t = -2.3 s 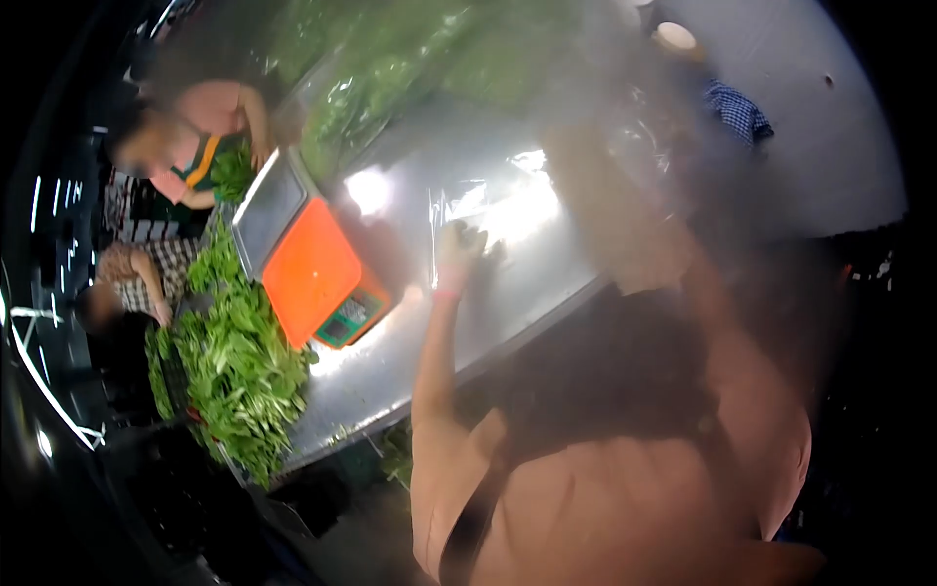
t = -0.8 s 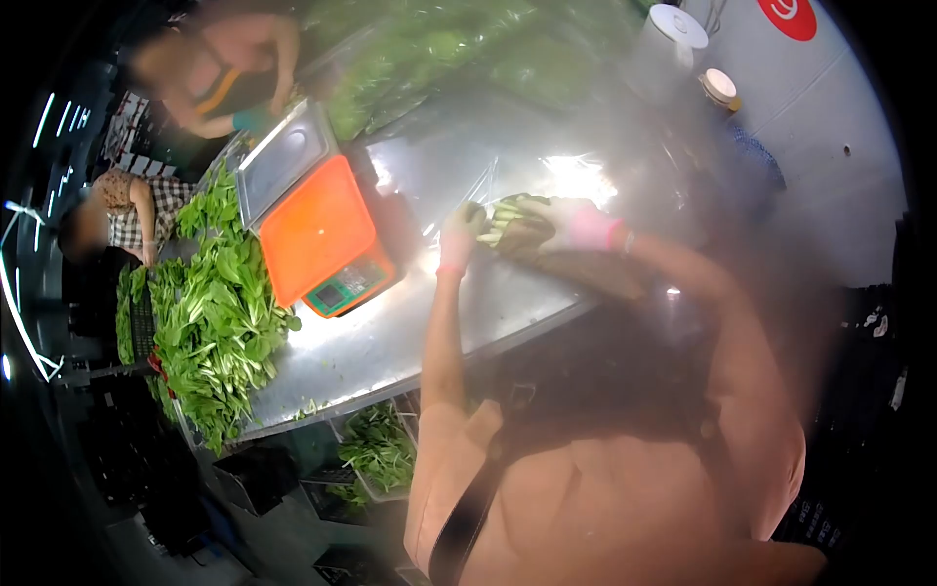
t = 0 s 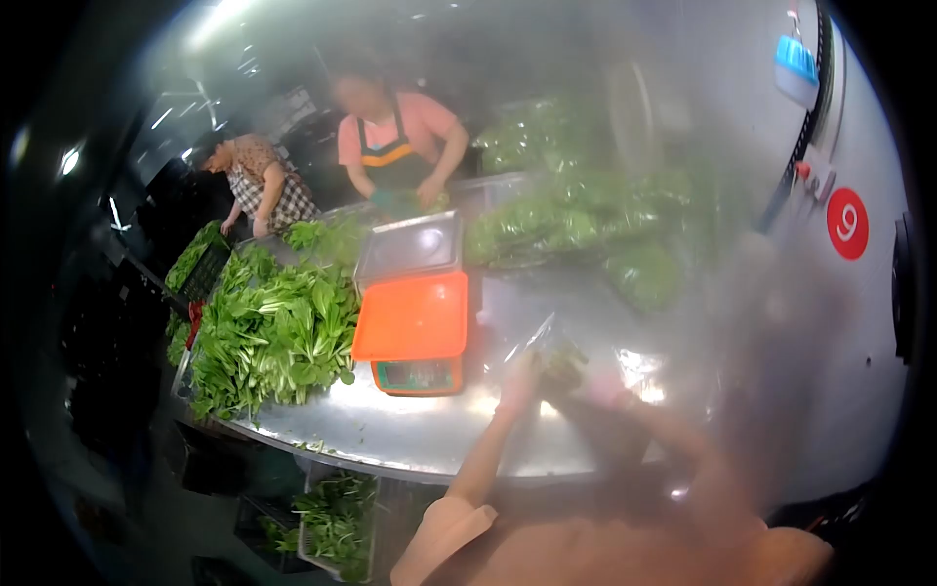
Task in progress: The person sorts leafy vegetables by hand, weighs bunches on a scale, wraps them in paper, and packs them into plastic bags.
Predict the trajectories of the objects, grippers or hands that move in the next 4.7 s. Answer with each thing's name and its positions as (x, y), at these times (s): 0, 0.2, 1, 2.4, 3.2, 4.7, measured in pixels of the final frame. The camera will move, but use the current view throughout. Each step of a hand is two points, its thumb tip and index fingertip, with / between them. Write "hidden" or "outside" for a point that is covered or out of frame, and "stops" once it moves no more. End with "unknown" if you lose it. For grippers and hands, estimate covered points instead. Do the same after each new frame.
brown wrapping paper sheet: (589, 415) (593, 416) (568, 400) (568, 404) (559, 408) (600, 397)
clear plastic bag: (549, 356) (548, 358) (548, 330) (544, 367) (524, 366) (570, 372)
bunch of leafy greens: (562, 369) (561, 371) (555, 351) (546, 364) (522, 363) hidden
left hand: (540, 361)/(540, 358) (549, 357)/(550, 354) (550, 357)/(539, 337) (544, 398)/(546, 403) (540, 372)/(541, 350) (600, 339)/(595, 333)
right hand: (568, 395)/(568, 359) (560, 392)/(561, 353) (559, 342)/(572, 312) (547, 355)/(556, 328) (521, 363)/(518, 350) (546, 348)/(545, 339)

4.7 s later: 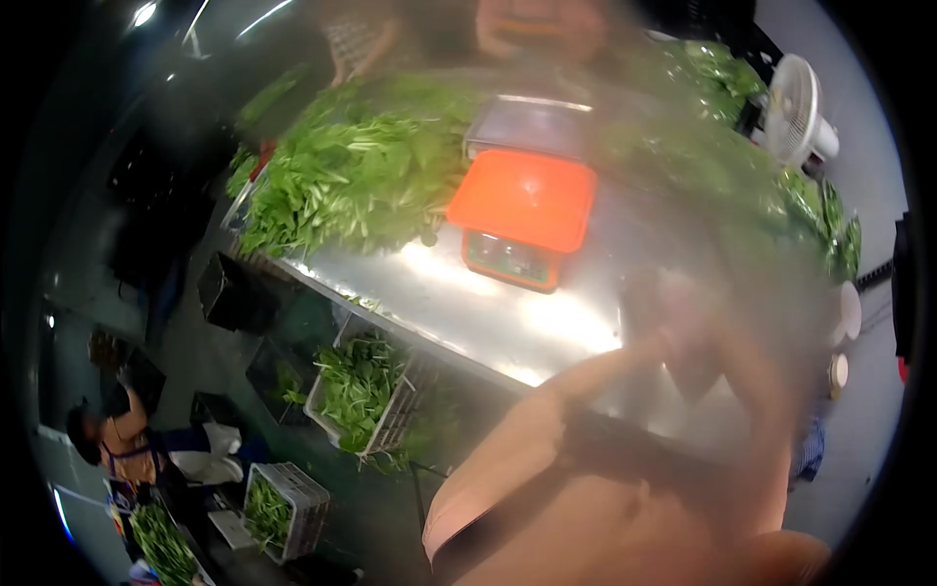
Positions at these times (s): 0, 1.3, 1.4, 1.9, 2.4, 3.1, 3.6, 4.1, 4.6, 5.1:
brown wrapping paper sheet: (688, 359) (678, 303) (679, 313) (678, 297) (694, 296) (878, 309) (749, 345) stops
clear plastic bag: (666, 319) (681, 290) (684, 302) (703, 277) (684, 295) (681, 307) (671, 279) stops
bunch of leafy greens: hidden (683, 284) (689, 293) (707, 271) (686, 294) (679, 313) (667, 287) stops
left hand: (717, 302)/(715, 294) (682, 245)/(687, 241) (655, 259)/(657, 235) (685, 288)/(689, 259) (677, 304)/(681, 272) (677, 300)/(678, 265) (639, 284)/(614, 245) (640, 236)/(635, 235) (655, 215)/(656, 216) (667, 234)/(671, 231)
right hand: (655, 284)/(656, 274) (718, 284)/(719, 280) (722, 287)/(724, 285) (729, 300)/(733, 296) (728, 295)/(722, 287) (861, 349)/(878, 342) (749, 385)/(764, 369) (715, 265)/(708, 269) (721, 257)/(716, 257) (726, 265)/(721, 265)

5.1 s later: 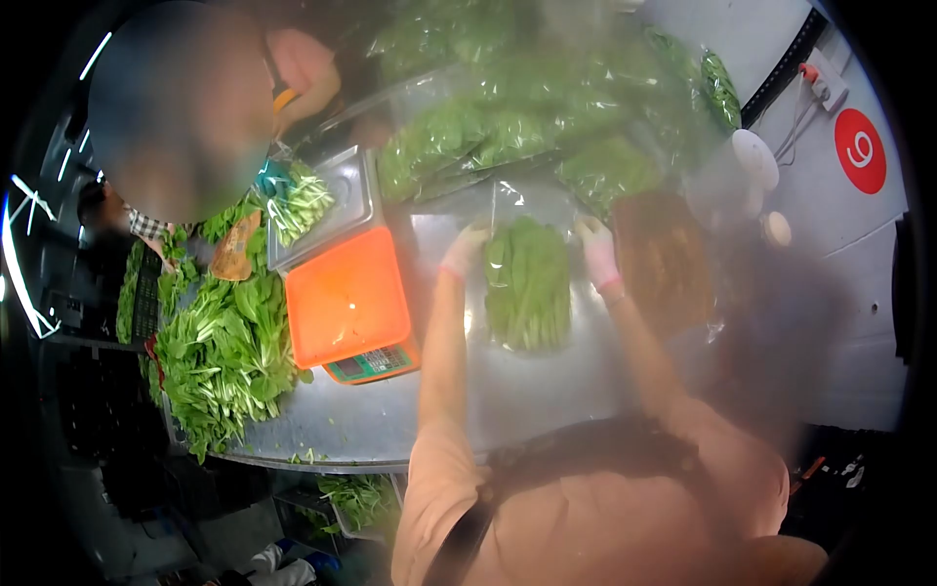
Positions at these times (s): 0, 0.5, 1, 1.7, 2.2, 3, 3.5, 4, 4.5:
clear plastic bag: (527, 271) (530, 272) (530, 269) (529, 266) (517, 288) (497, 335) (499, 327) (496, 323) (518, 348)
bunch of leafy greens: (527, 284) (530, 285) (529, 284) (529, 278) (516, 289) (498, 333) (500, 325) (496, 321) (519, 346)
left hand: (497, 230)/(502, 219) (500, 224)/(505, 219) (495, 202)/(506, 202) (468, 193)/(471, 199) (430, 320)/(434, 329) (403, 322)/(406, 321) (459, 334)/(453, 318) (434, 321)/(436, 320) (450, 335)/(449, 328)
right hand: (578, 221)/(574, 221) (581, 220)/(576, 224) (583, 224)/(576, 230) (590, 221)/(584, 227) (597, 267)/(592, 273) (547, 270)/(543, 269) (555, 262)/(547, 266) (562, 266)/(553, 267) (593, 304)/(590, 312)

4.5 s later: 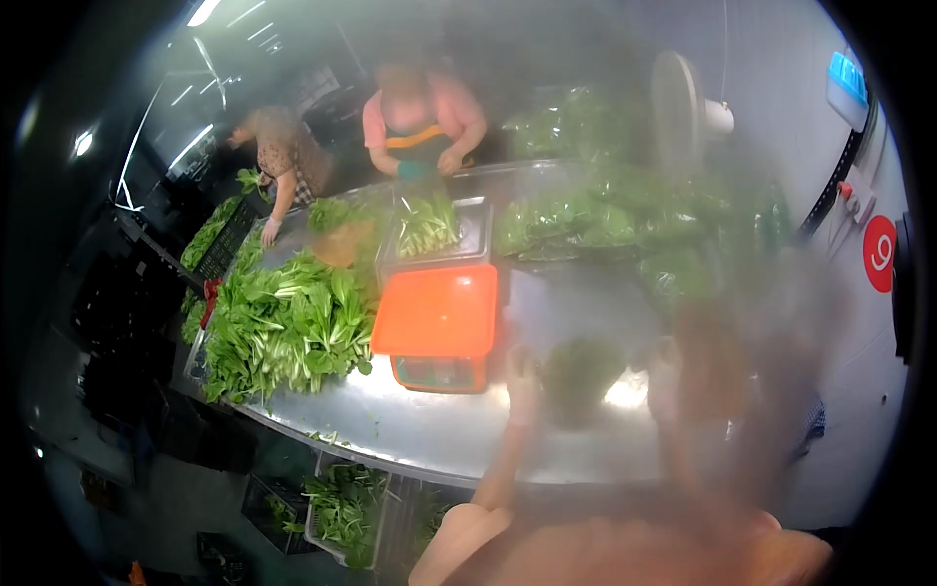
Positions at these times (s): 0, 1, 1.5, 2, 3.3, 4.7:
clear plastic bag: (581, 378) (589, 372) (582, 374) (580, 378) (572, 323) (573, 336)
bunch of leafy greens: (581, 378) (589, 372) (582, 374) (580, 378) (572, 323) (573, 330)
left hand: (527, 358)/(528, 351) (551, 361)/(552, 358) (526, 369)/(528, 372) (524, 359)/(525, 361) (511, 307)/(514, 310) (544, 378)/(545, 382)
right hand: (651, 345)/(646, 353) (635, 353)/(638, 357) (645, 358)/(643, 363) (638, 350)/(635, 353) (635, 292)/(633, 299) (625, 369)/(621, 367)

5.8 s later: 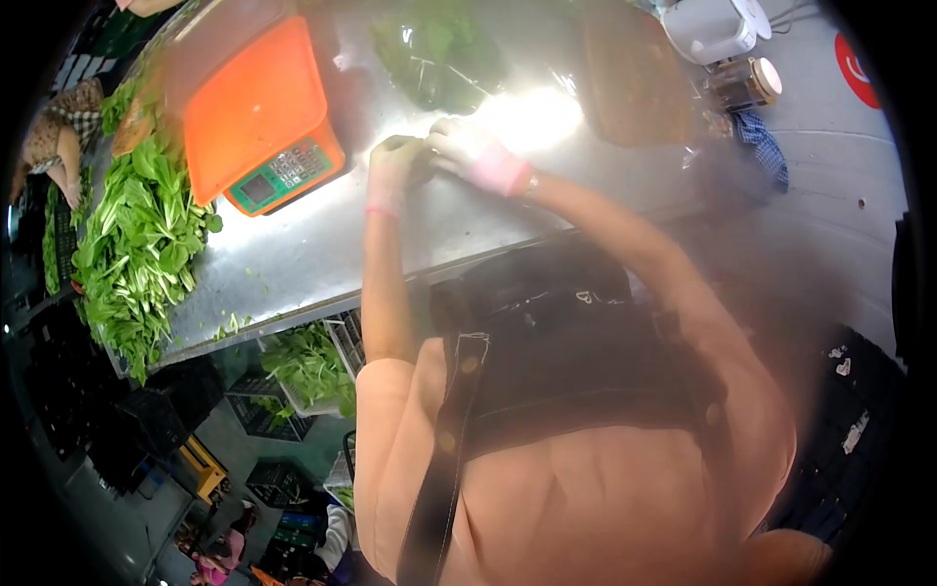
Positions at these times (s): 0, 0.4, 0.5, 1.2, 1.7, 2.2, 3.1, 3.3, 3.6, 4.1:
clear plastic bag: (442, 66) (435, 58) (431, 56) (440, 44) (437, 22) (442, 27) (431, 13) (440, 45) (441, 70) (443, 71)
bunch of leafy greens: (436, 56) (431, 49) (428, 48) (437, 36) (435, 18) (439, 24) (430, 10) (436, 42) (439, 66) (439, 66)
left hand: (420, 141)/(422, 143) (414, 142)/(416, 144) (410, 144)/(412, 146) (422, 132)/(428, 123) (408, 114)/(409, 108) (391, 114)/(387, 113) (360, 78)/(360, 81) (381, 116)/(379, 117) (399, 131)/(400, 132) (396, 124)/(401, 126)
right hand: (434, 162)/(432, 148) (550, 202)/(554, 200) (622, 251)/(622, 255) (531, 98)/(521, 83) (523, 66)/(517, 59) (541, 63)/(532, 46) outside/(497, 11) (515, 31)/(505, 41) (505, 62)/(499, 71) (497, 53)/(491, 49)

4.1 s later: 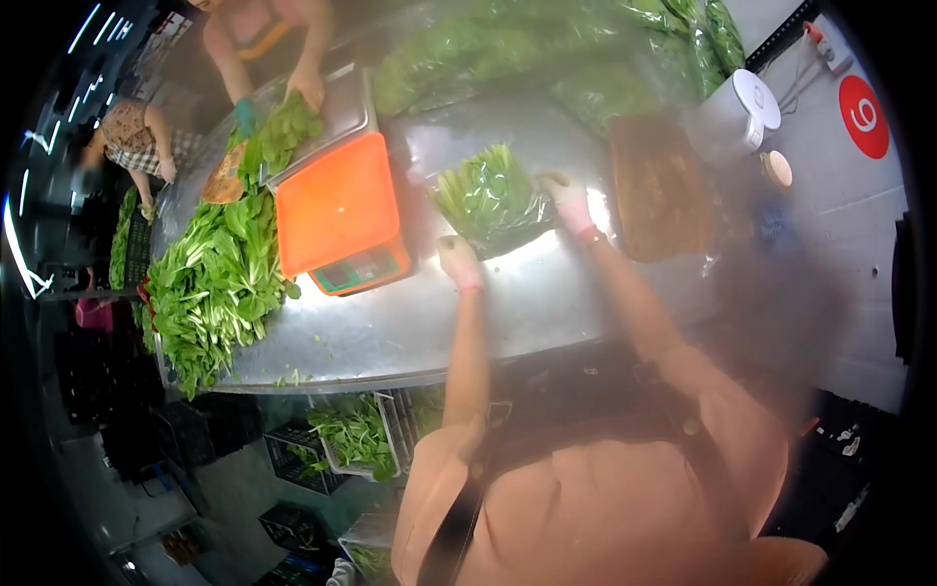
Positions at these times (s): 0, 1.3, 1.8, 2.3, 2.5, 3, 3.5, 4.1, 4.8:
brown wrapping paper sheet: (660, 188) (660, 188) (660, 188) (660, 188) (660, 188) (660, 188) (645, 200) (538, 273) (535, 267)
clear plastic bag: (493, 201) (486, 198) (468, 222) (494, 218) (539, 161) (650, 73) (630, 75) hidden hidden
bunch of leafy greens: (490, 196) (486, 198) (467, 220) (494, 218) (539, 161) (650, 73) (630, 75) hidden hidden
left hand: (456, 237)/(460, 239) (461, 219)/(449, 208) (418, 255)/(418, 251) (466, 233)/(448, 214) (517, 173)/(495, 148) (618, 164)/(601, 161) (628, 183)/(621, 167) (333, 336)/(327, 333) (259, 276)/(257, 275)
right hand: (538, 183)/(534, 178) (483, 160)/(497, 149) (518, 183)/(534, 166) (498, 229)/(511, 187) (549, 185)/(574, 143) (616, 92)/(640, 74) (668, 144)/(689, 122) (483, 259)/(486, 230) (375, 349)/(377, 339)

